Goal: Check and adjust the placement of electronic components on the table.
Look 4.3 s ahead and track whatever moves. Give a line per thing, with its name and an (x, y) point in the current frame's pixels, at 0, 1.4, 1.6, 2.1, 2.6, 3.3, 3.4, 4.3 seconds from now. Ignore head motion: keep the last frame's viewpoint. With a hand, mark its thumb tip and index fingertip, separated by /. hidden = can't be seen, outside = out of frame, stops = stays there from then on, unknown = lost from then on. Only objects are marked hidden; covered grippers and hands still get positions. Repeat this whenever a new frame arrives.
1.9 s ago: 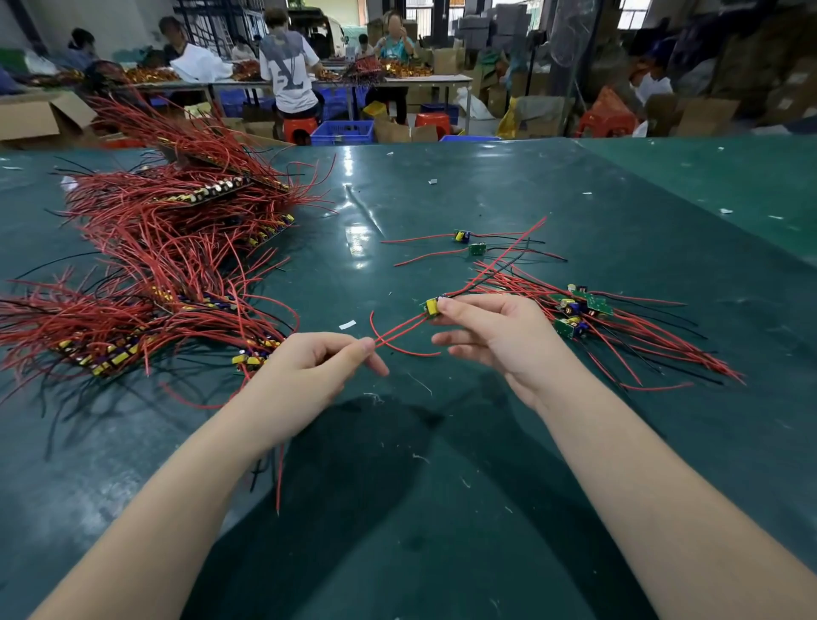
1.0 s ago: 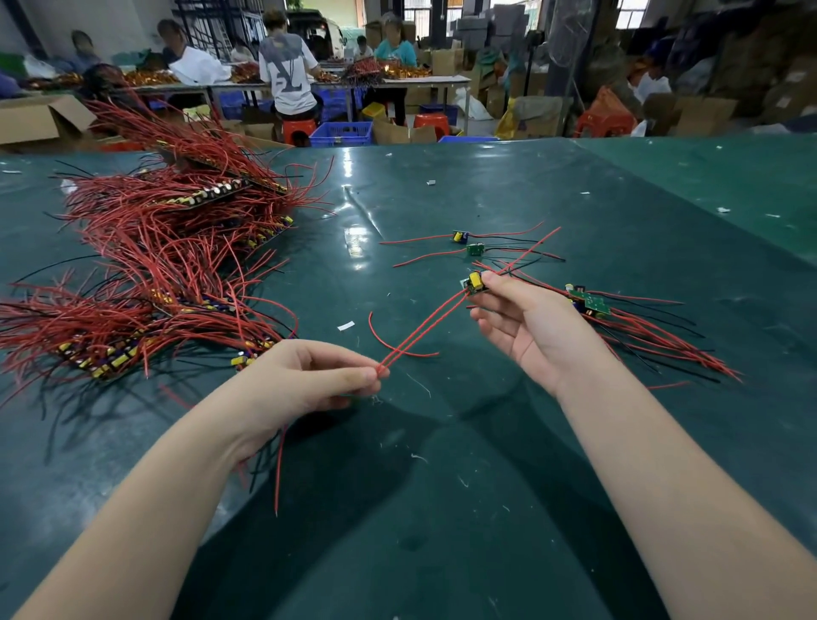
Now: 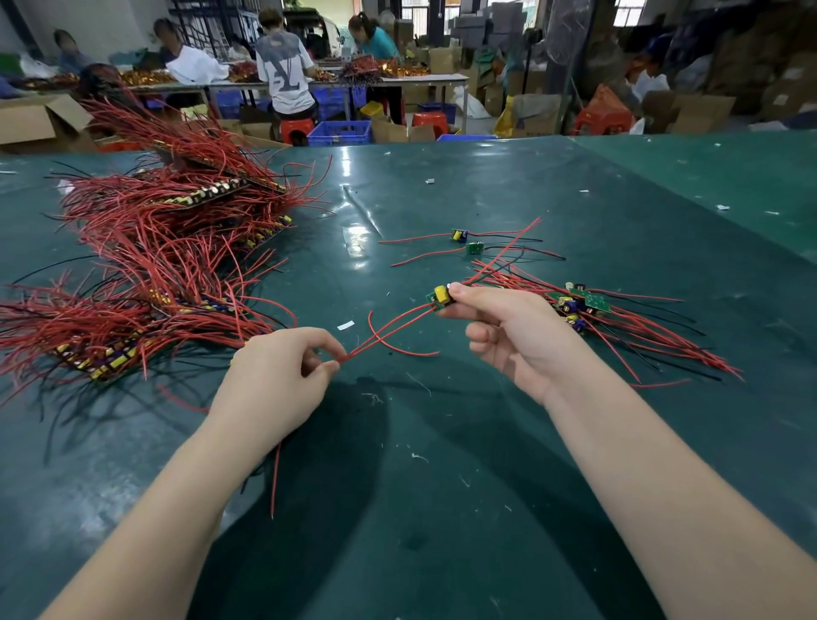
small circuit board with yellow transformer and red wires: (442, 295) (413, 308) (433, 301) (560, 267) (577, 295) (572, 301) stops
panel of joined circuit boards with red wires: (251, 357) (251, 357) (251, 357) (261, 356) (270, 355) (331, 348) (340, 346) (401, 312)
left hand: (333, 359)/(343, 360) (367, 348)/(388, 338) (364, 360)/(392, 356) (306, 307)/(330, 297) (235, 307)/(248, 307) (320, 312)/(326, 314) (330, 309)/(337, 309) (294, 314)/(275, 262)
right hand: (446, 286)/(440, 294) (420, 300)/(413, 312) (436, 294)/(431, 305) (560, 265)/(554, 267) (577, 294)/(563, 289) (420, 321)/(411, 329) (409, 326)/(403, 346) (422, 314)/(418, 306)

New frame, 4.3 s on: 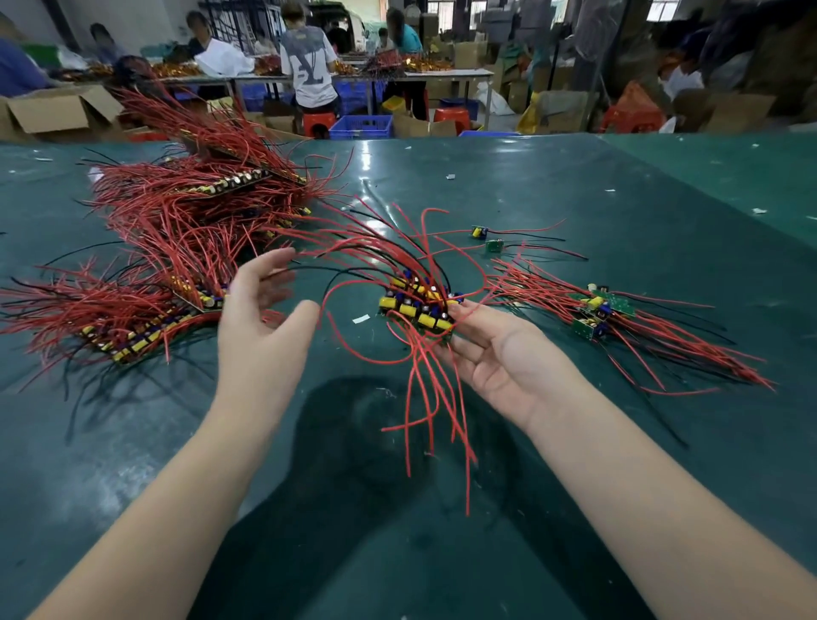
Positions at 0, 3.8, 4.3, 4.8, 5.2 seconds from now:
panel of joined circuit boards with red wires: (419, 307) (378, 327) (380, 329) (385, 329) (387, 330)
left hand: (311, 305)/(294, 252) (384, 335)/(353, 260) (385, 355)/(375, 276) (388, 345)/(406, 344) (393, 353)/(401, 305)
right hand: (439, 310)/(436, 301) (394, 348)/(389, 345) (403, 349)/(391, 351) (395, 342)/(411, 374) (401, 339)/(403, 376)

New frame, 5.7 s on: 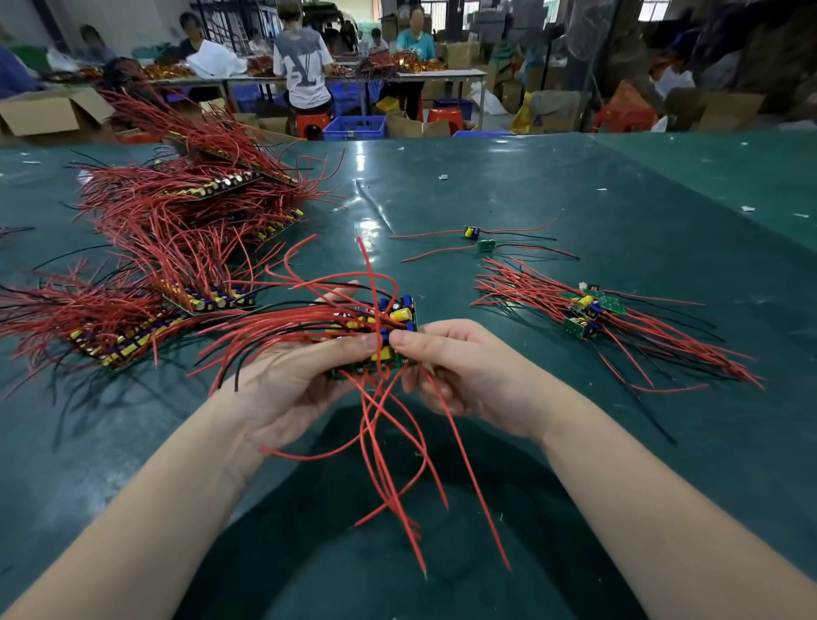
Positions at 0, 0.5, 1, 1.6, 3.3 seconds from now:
panel of joined circuit boards with red wires: (374, 331) (371, 328) (331, 309) (255, 341) (230, 339)
small circuit board with yellow transformer and red wires: hidden hidden (423, 326) (428, 303) (389, 326)
small circuit board with yellow transformer and red wires: hidden hidden (425, 286) (457, 276) (365, 317)
left hand: (378, 358)/(389, 315) (372, 349)/(390, 329) (357, 343)/(355, 300) (269, 322)/(210, 319) (368, 343)/(371, 308)
right hand: (386, 338)/(409, 383) (394, 340)/(407, 369) (406, 305)/(418, 361) (423, 278)/(404, 325) (390, 336)/(393, 355)

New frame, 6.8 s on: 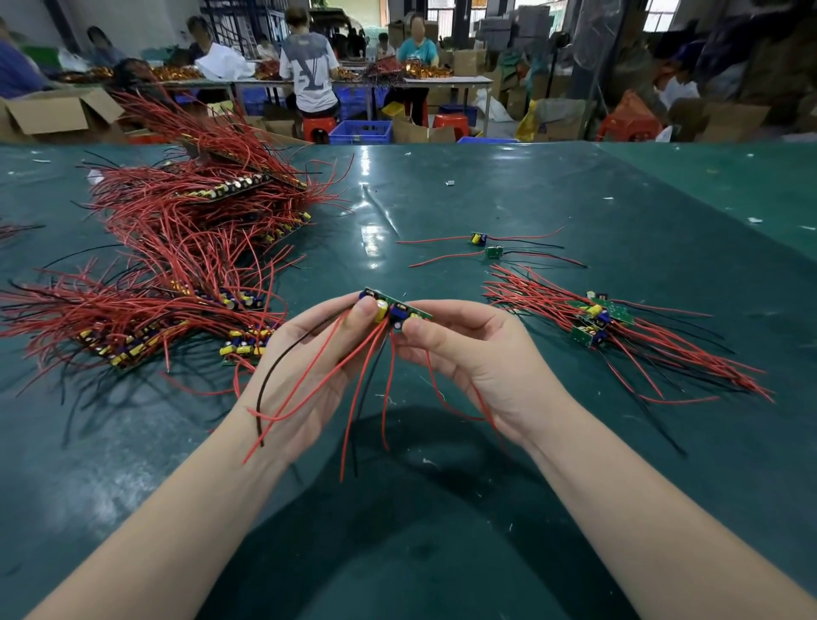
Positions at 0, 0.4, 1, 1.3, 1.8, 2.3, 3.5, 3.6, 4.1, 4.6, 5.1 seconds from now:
small circuit board with yellow transformer and red wires: (405, 314) (402, 318) (403, 318) (417, 307) (417, 311) (400, 333) (383, 354) (384, 351) (393, 362) (399, 363) (405, 362)
small circuit board with yellow transformer and red wires: (375, 303) (375, 309) (363, 306) (340, 320) (321, 324) hidden hidden hidden hidden hidden hidden
right hand: (411, 331)/(397, 312) (406, 330)/(396, 311) (421, 332)/(396, 322) (430, 319)/(414, 305) (422, 315)/(412, 323) (401, 337)/(396, 341) (379, 374)/(389, 364) (378, 367)/(387, 360) (382, 349)/(379, 362) (389, 338)/(373, 360) (389, 335)/(380, 364)

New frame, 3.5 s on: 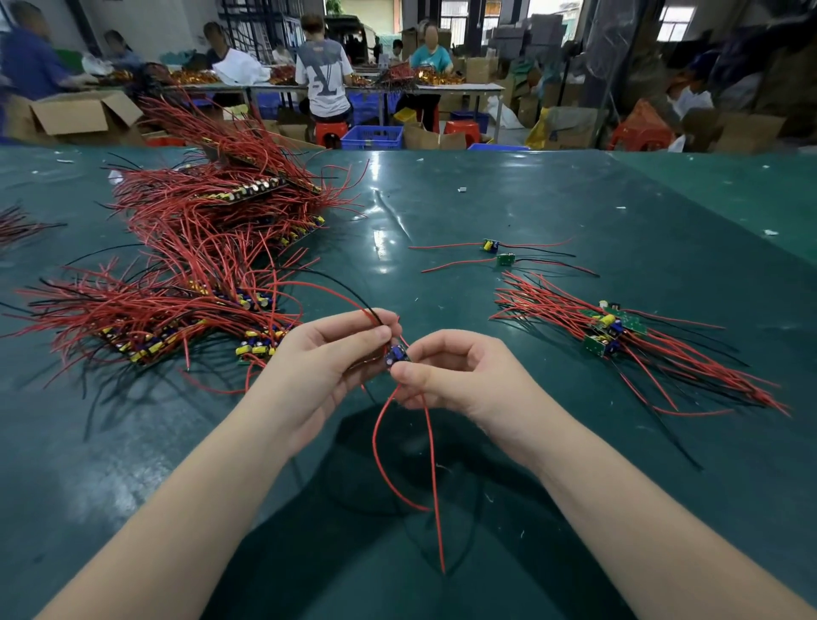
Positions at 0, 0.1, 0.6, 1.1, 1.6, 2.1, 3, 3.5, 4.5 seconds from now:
small circuit board with yellow transformer and red wires: (397, 357) (398, 354) (407, 365) (413, 367) (418, 365) (422, 369) (426, 368) (426, 370) (447, 360)
left hand: (385, 336)/(396, 320) (383, 331)/(395, 315) (376, 316)/(391, 301) (374, 310)/(398, 308) (358, 301)/(388, 296) (336, 293)/(365, 283) (322, 289)/(338, 280) (312, 284)/(331, 275) (308, 286)/(334, 289)
right hand: (393, 376)/(403, 367) (392, 370)/(401, 362) (396, 352)/(393, 365) (403, 341)/(387, 363) (403, 338)/(395, 366) (407, 339)/(398, 373) (409, 341)/(405, 372) (412, 345)/(405, 377) (431, 334)/(425, 366)

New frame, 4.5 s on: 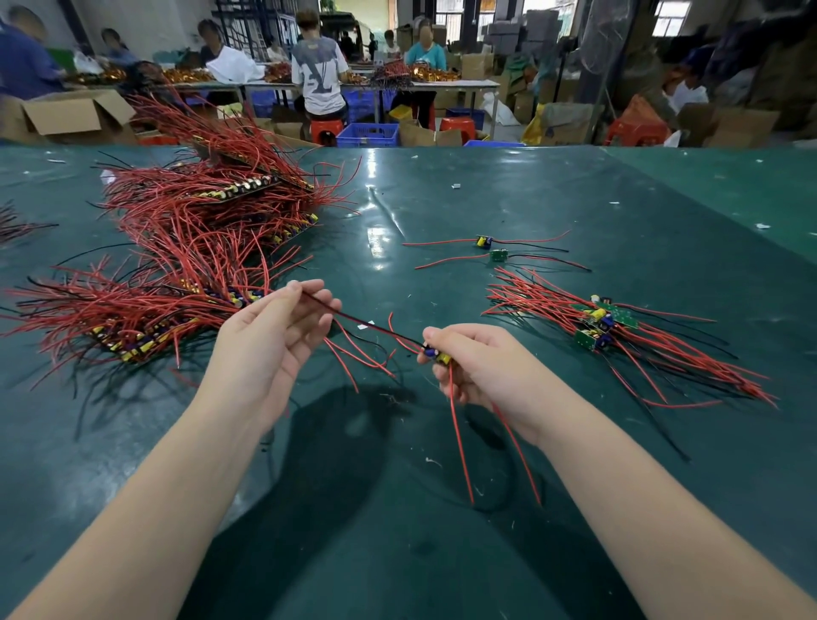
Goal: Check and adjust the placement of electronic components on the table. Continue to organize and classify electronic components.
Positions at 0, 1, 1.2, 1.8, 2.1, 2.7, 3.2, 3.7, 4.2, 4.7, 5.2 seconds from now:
small circuit board with yellow transformer and red wires: (438, 355) (450, 349) (444, 351) (440, 358) (436, 363) (429, 371) (415, 366) (425, 335) (397, 364) (432, 329) (475, 241)
left hand: (298, 283)/(324, 286) (317, 300)/(332, 300) (324, 299)/(338, 298) (302, 288)/(325, 296) (299, 292)/(321, 295) (337, 309)/(345, 304) (339, 298)/(354, 295) (374, 329)/(395, 321) (360, 308)/(374, 300) (382, 328)/(412, 336) (352, 315)/(384, 317)
right hand: (422, 330)/(416, 362) (435, 325)/(433, 355) (429, 329)/(430, 358) (420, 339)/(420, 365) (414, 342)/(415, 373) (409, 347)/(405, 378) (397, 336)/(388, 369) (421, 313)/(410, 335) (390, 338)/(378, 361) (429, 306)/(414, 325) (476, 231)/(475, 235)

